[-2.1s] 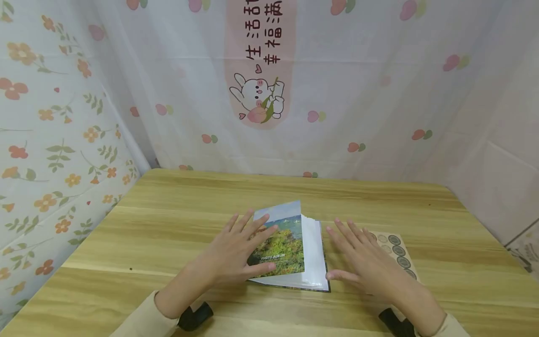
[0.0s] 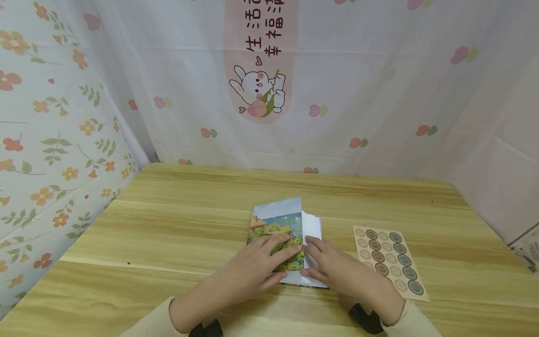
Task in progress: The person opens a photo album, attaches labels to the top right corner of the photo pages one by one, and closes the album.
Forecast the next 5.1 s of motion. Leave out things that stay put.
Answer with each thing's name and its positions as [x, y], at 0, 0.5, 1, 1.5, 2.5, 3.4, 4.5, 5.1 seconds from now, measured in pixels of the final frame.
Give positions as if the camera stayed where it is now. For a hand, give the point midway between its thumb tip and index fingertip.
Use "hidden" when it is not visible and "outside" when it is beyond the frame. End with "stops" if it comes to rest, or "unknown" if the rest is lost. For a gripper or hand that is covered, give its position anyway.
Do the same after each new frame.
photo album with landscape cover: [285, 247] [285, 246] [284, 246] [284, 246] [272, 242] [260, 241] stops
left hand: [297, 263] [293, 258] [286, 249] [268, 235] [222, 235] [195, 251] [196, 263] [240, 229]

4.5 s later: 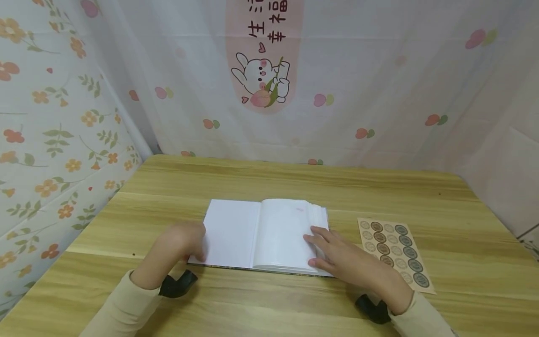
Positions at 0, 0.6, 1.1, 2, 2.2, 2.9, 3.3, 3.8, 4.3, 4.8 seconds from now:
left hand: [200, 256] [244, 222] [277, 247] [283, 261] [283, 262] [284, 263] [287, 263] [287, 262] [286, 257] [281, 253]

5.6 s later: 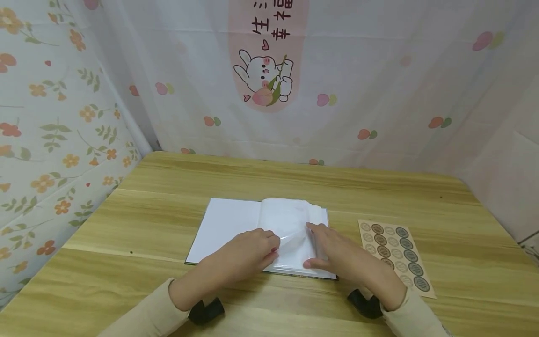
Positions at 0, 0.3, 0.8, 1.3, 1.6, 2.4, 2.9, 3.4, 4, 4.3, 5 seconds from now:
left hand: [276, 256] [270, 253] [250, 244] [236, 228] [227, 233] [210, 242] [202, 246] [199, 245] [227, 239] [255, 238] [286, 262]

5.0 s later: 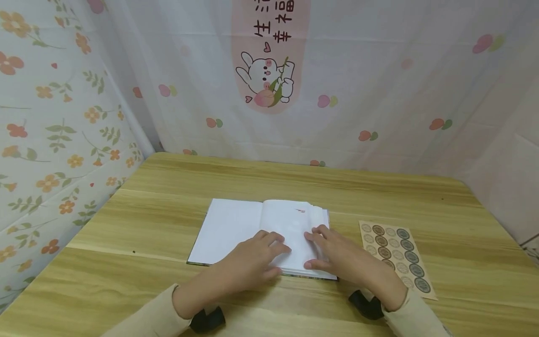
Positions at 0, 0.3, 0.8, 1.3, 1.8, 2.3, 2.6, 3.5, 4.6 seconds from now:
left hand: [287, 262] [286, 263] [286, 263] [287, 263] [288, 262] [288, 259] [287, 257] [285, 255] [280, 252]

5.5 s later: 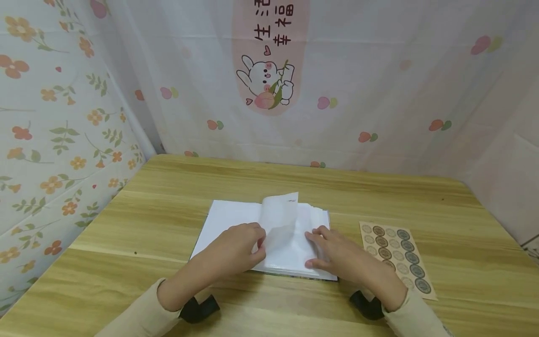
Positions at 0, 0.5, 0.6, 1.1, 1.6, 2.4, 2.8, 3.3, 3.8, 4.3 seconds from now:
left hand: [261, 251] [247, 249] [245, 249] [225, 245] [208, 248] [200, 263] [212, 257] [253, 251] [284, 259] [290, 263]

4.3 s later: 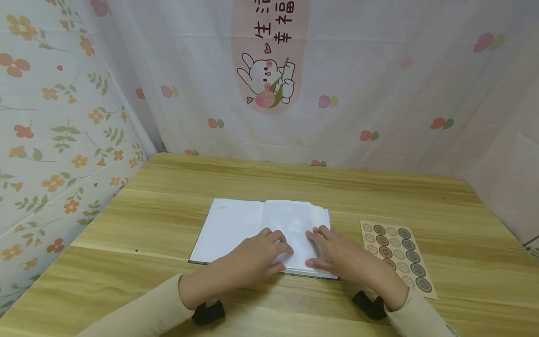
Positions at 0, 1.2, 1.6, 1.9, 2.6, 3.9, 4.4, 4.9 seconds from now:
left hand: [291, 262] [293, 263] [292, 259] [291, 258] [291, 257] [275, 256] [264, 250] [255, 250]

